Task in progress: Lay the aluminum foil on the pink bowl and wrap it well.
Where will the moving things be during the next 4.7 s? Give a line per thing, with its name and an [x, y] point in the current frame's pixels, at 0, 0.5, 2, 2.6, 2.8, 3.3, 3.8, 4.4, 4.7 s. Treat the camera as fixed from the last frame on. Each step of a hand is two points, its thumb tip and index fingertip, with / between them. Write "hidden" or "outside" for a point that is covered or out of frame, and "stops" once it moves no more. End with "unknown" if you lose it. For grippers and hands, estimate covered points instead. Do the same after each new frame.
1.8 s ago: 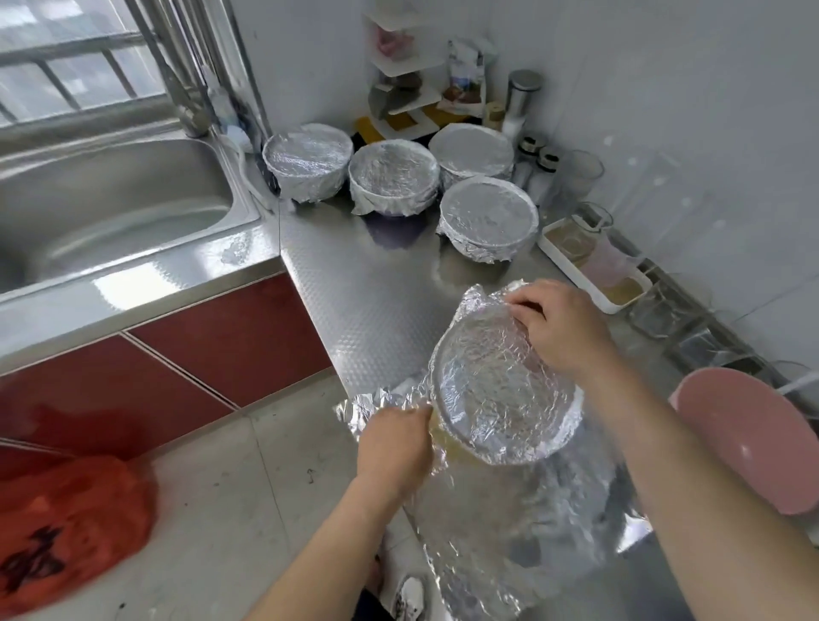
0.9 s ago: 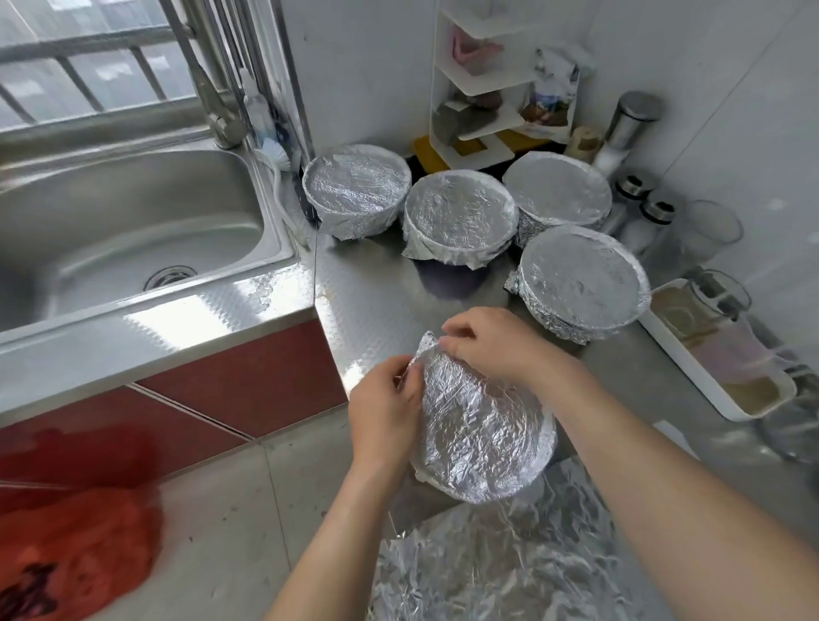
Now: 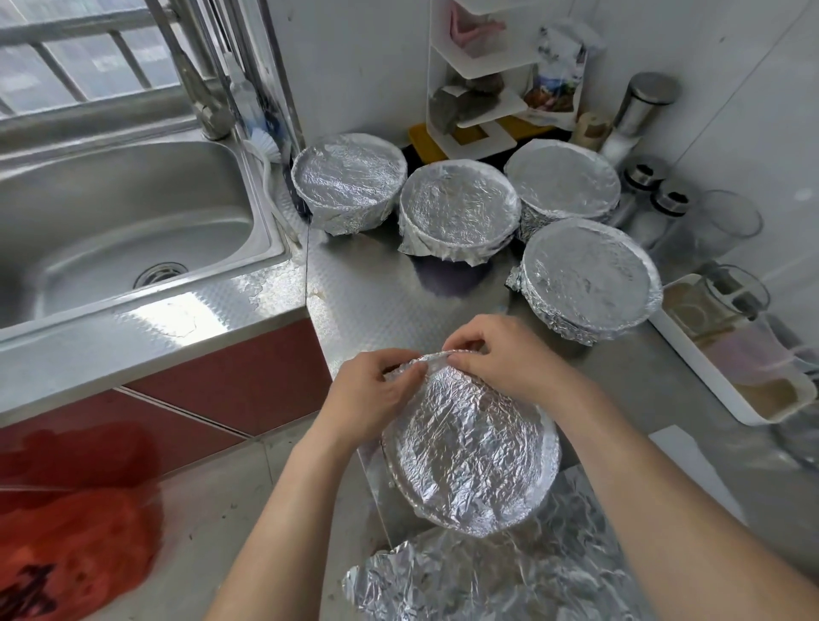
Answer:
foil-covered yellow bowl: [471, 444] [475, 437] [506, 429] [525, 444] [529, 448] [512, 428] [480, 390] [442, 411] [438, 408]
left hand: [425, 362]/[429, 360] [407, 366]/[415, 378] [487, 435]/[390, 314] [463, 385]/[440, 345] [457, 386]/[460, 362] [431, 363]/[423, 325] [429, 372]/[413, 335] [388, 367]/[383, 351] [394, 405]/[348, 382]
right hand: [444, 352]/[439, 348] [471, 335]/[469, 331] [587, 359]/[569, 335] [581, 354]/[561, 339] [578, 359]/[560, 343] [567, 351]/[543, 345] [561, 386]/[566, 407] [532, 376]/[526, 386] [501, 317]/[462, 331]

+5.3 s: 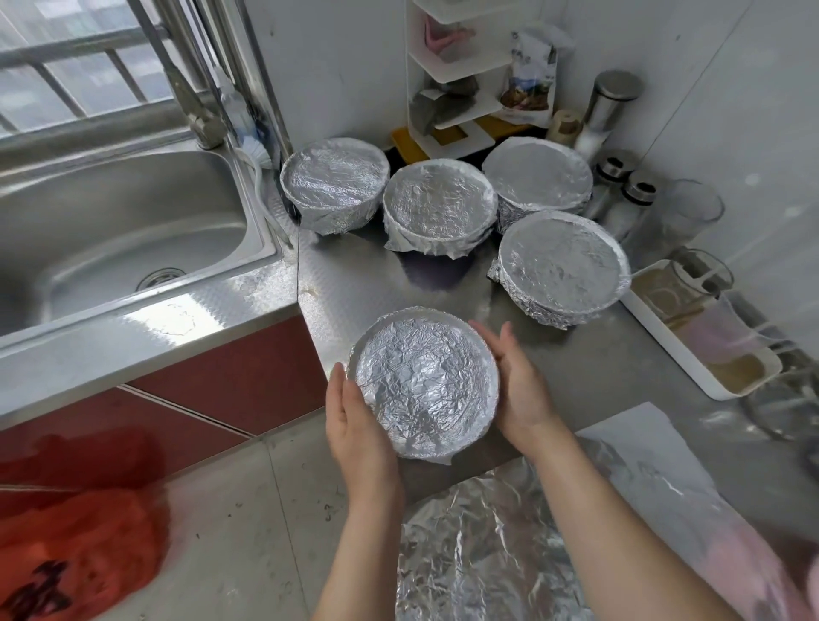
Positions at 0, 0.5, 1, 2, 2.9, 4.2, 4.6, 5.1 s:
foil-covered yellow bowl: [424, 383] [446, 399] [435, 390] [346, 264] stops
aluminum foil sheet: [537, 544] [537, 544] [537, 544] [537, 544] outside [574, 565] [575, 533] [584, 512]
left hand: [348, 382]/[336, 360] [345, 416]/[362, 428] [358, 374]/[361, 351] [312, 294]/[279, 275] [402, 517]/[382, 502] [346, 619]/[415, 559] [407, 608]/[433, 571] [428, 549]/[430, 578]
right hand: [498, 322]/[462, 330] [557, 351]/[530, 343] [511, 368]/[502, 366] [401, 266]/[412, 261] [503, 568]/[531, 465] outside outside/[650, 604] [670, 587]/[666, 583]

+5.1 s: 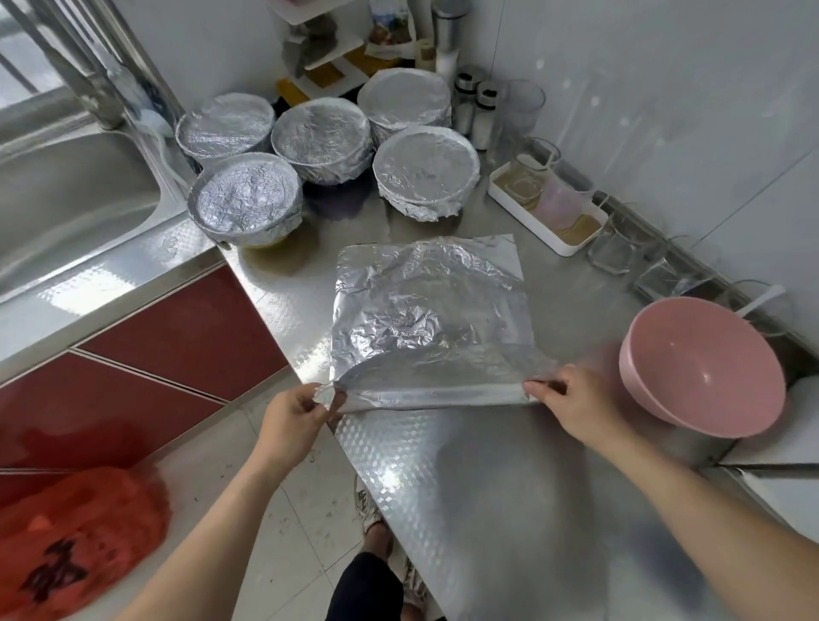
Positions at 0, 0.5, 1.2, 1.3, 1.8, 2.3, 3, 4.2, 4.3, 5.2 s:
left hand: [342, 395]/[342, 409] [342, 381]/[336, 402] [351, 395]/[338, 374] [352, 394]/[336, 372] [356, 394]/[358, 377] [385, 405]/[357, 372] [380, 403]/[355, 370] [455, 385]/[438, 347] [448, 383]/[428, 341] [418, 404]/[429, 384]
right hand: [527, 386]/[525, 385] [526, 353]/[538, 378] [527, 348]/[540, 366] [528, 347]/[542, 369] [533, 353]/[540, 351] [445, 379]/[448, 346] [475, 423]/[501, 385] [450, 376]/[457, 348] [465, 364]/[479, 335] [608, 380]/[635, 333]

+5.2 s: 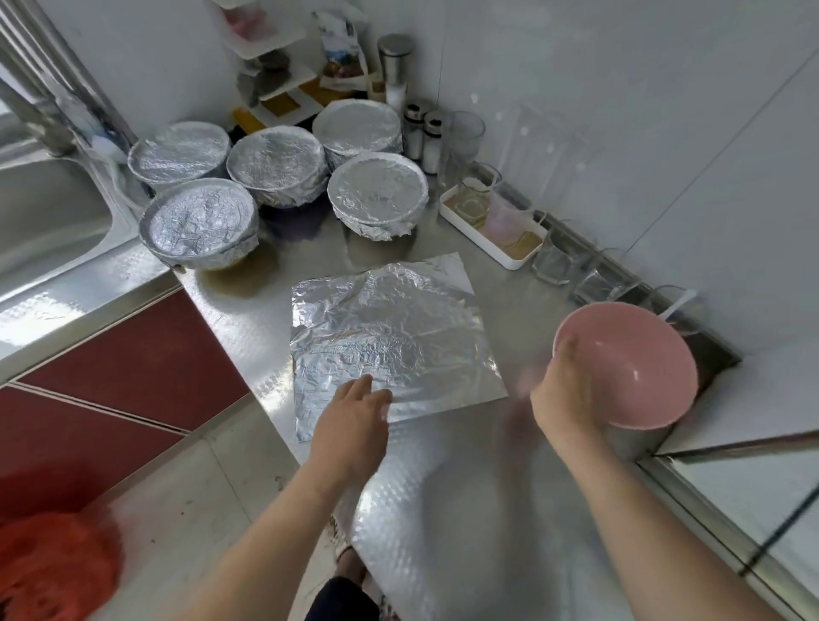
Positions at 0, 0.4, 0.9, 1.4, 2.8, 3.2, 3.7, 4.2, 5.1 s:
aluminum foil sheet: [390, 343] [370, 366] [306, 373] outside [415, 285] [438, 271] [331, 221] [316, 348] [363, 370]
pink bowl: [626, 365] [515, 328] [487, 326] [380, 326] [331, 320] [388, 319] [359, 382] [342, 455] [342, 455]
left hand: [378, 418]/[388, 397] [338, 474]/[357, 410] [209, 434]/[221, 433] outside [380, 325]/[389, 335] [348, 342]/[318, 318] [304, 391]/[299, 377] [249, 469]/[266, 367] [261, 454]/[297, 415]
right hand: [553, 383]/[574, 338] [500, 399]/[487, 389] [493, 402]/[460, 371] [371, 379]/[382, 315] [430, 383]/[436, 326] [483, 308]/[477, 324] [422, 333]/[395, 304] [411, 399]/[373, 384] [495, 330]/[454, 356]

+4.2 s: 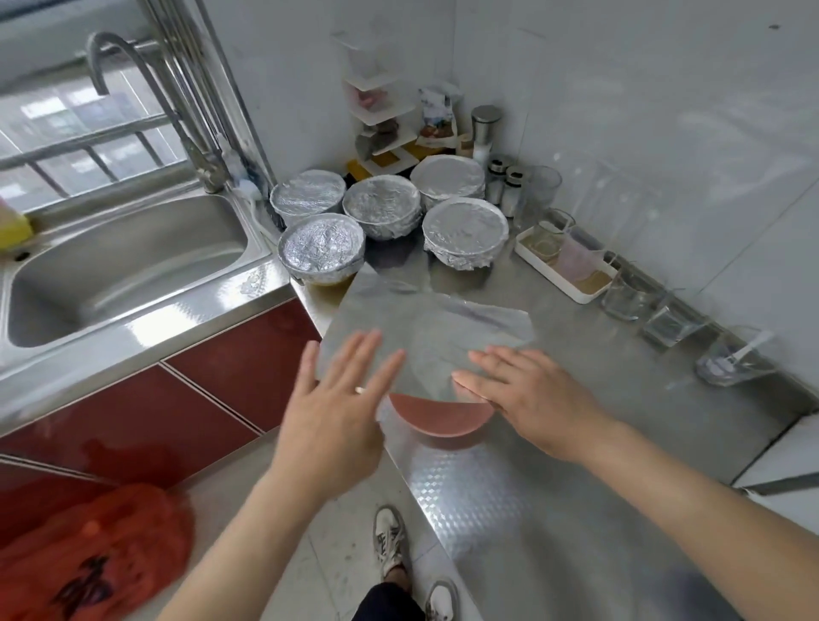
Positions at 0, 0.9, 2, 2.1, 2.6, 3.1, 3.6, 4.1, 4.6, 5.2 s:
aluminum foil sheet: [422, 343] [455, 368] [464, 372] [472, 358] [457, 381] [456, 380] [455, 388] [452, 387] [449, 380] [448, 375]
left hand: [369, 429]/[391, 349] [370, 424]/[405, 394] [380, 462]/[430, 428] [387, 455]/[433, 421] [429, 468]/[449, 431] [436, 434]/[432, 421] [370, 446]/[334, 411] [359, 424]/[356, 399] [445, 436]/[444, 429] [440, 431]/[441, 428]
right hand: [498, 392]/[465, 377] [570, 346]/[531, 366] [516, 347]/[515, 317] [521, 337]/[523, 292] [548, 363]/[562, 332] [470, 437]/[472, 428] [546, 424]/[558, 396] [550, 410]/[561, 384] [461, 436]/[467, 435] [466, 425]/[465, 431]

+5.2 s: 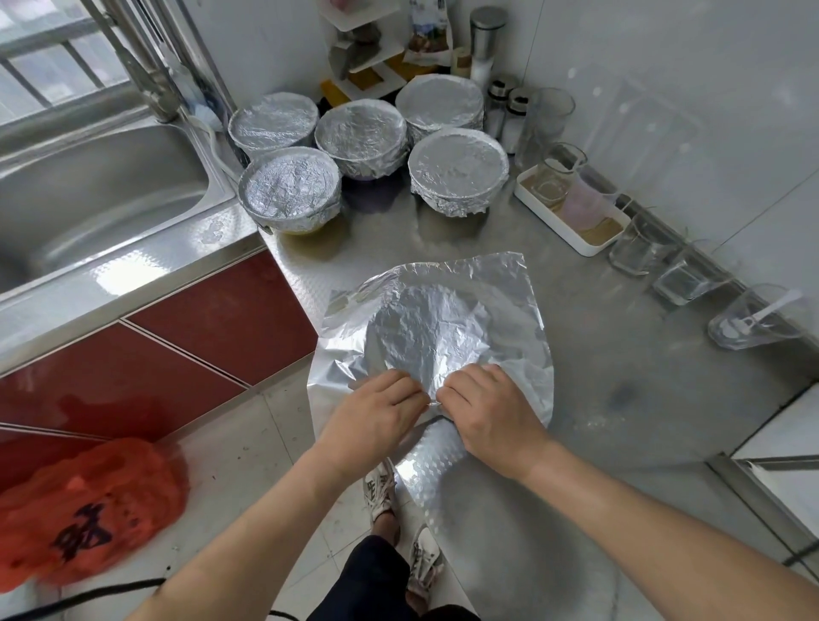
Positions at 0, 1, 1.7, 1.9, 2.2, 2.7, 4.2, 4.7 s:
left hand: [422, 402]/[424, 400] [439, 403]/[436, 399] [425, 395]/[425, 389] [427, 393]/[425, 389] [423, 402]/[424, 393] [412, 384]/[415, 379] [483, 374]/[471, 384] [426, 390]/[425, 389]
right hand: [451, 396]/[450, 403] [519, 378]/[538, 353] [441, 378]/[435, 378] [434, 393]/[440, 399] [429, 401]/[435, 407] [440, 384]/[441, 393] [485, 332]/[473, 325] [445, 404]/[441, 402]

